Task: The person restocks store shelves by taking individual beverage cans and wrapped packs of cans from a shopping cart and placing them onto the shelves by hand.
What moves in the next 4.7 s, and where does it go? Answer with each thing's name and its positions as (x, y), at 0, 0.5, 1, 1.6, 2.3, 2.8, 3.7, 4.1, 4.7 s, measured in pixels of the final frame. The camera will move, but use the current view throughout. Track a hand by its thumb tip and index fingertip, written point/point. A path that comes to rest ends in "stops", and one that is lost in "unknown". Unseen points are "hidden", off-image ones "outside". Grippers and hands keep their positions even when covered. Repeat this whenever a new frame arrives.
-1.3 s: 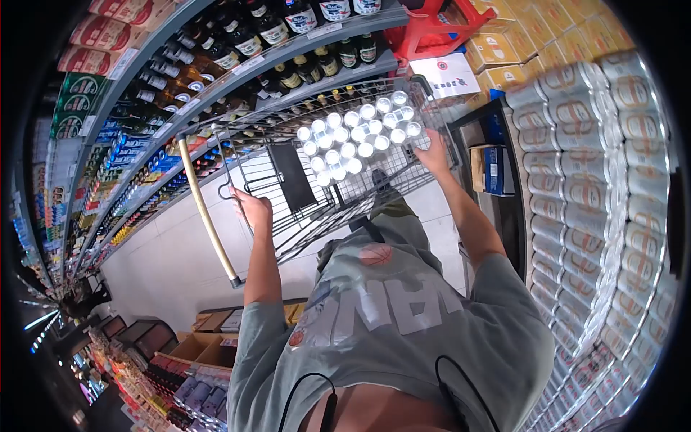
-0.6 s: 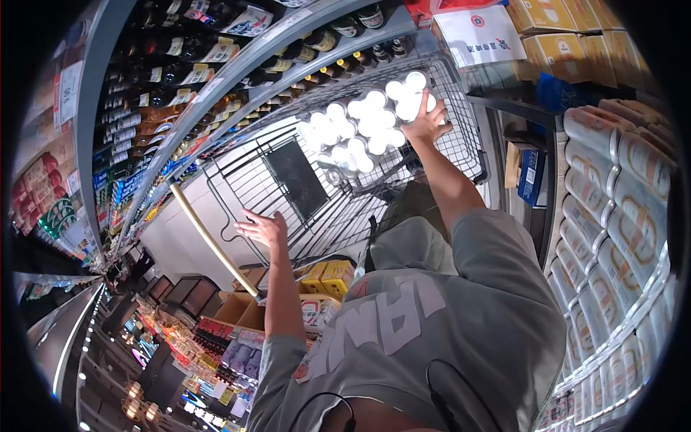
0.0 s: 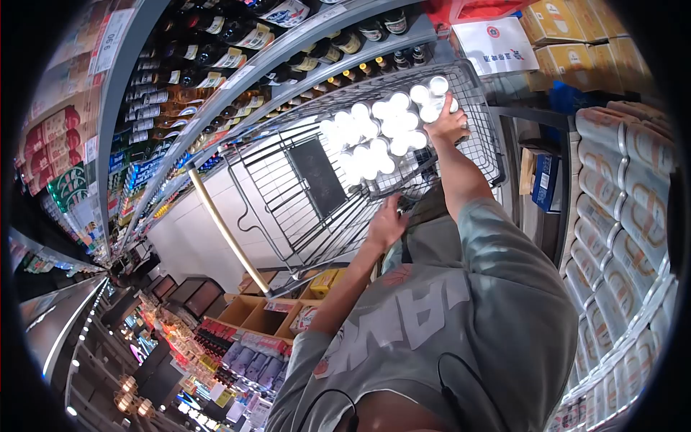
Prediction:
shrink-wrapped pack of silver beer cans: (431, 100) (448, 143) (440, 264) outside outside outside (573, 430) stops
left hand: (406, 215)/(399, 197) (388, 217)/(395, 210) (396, 242)/(438, 243) outside outside/(565, 431) (565, 400)/(581, 392) (567, 399)/(579, 390) (551, 391)/(569, 387) (408, 297)/(408, 283)
right hand: (426, 126)/(451, 94) (450, 154)/(472, 113) (470, 304)/(452, 265) outside outside outside outside outside (532, 401)/(530, 404)

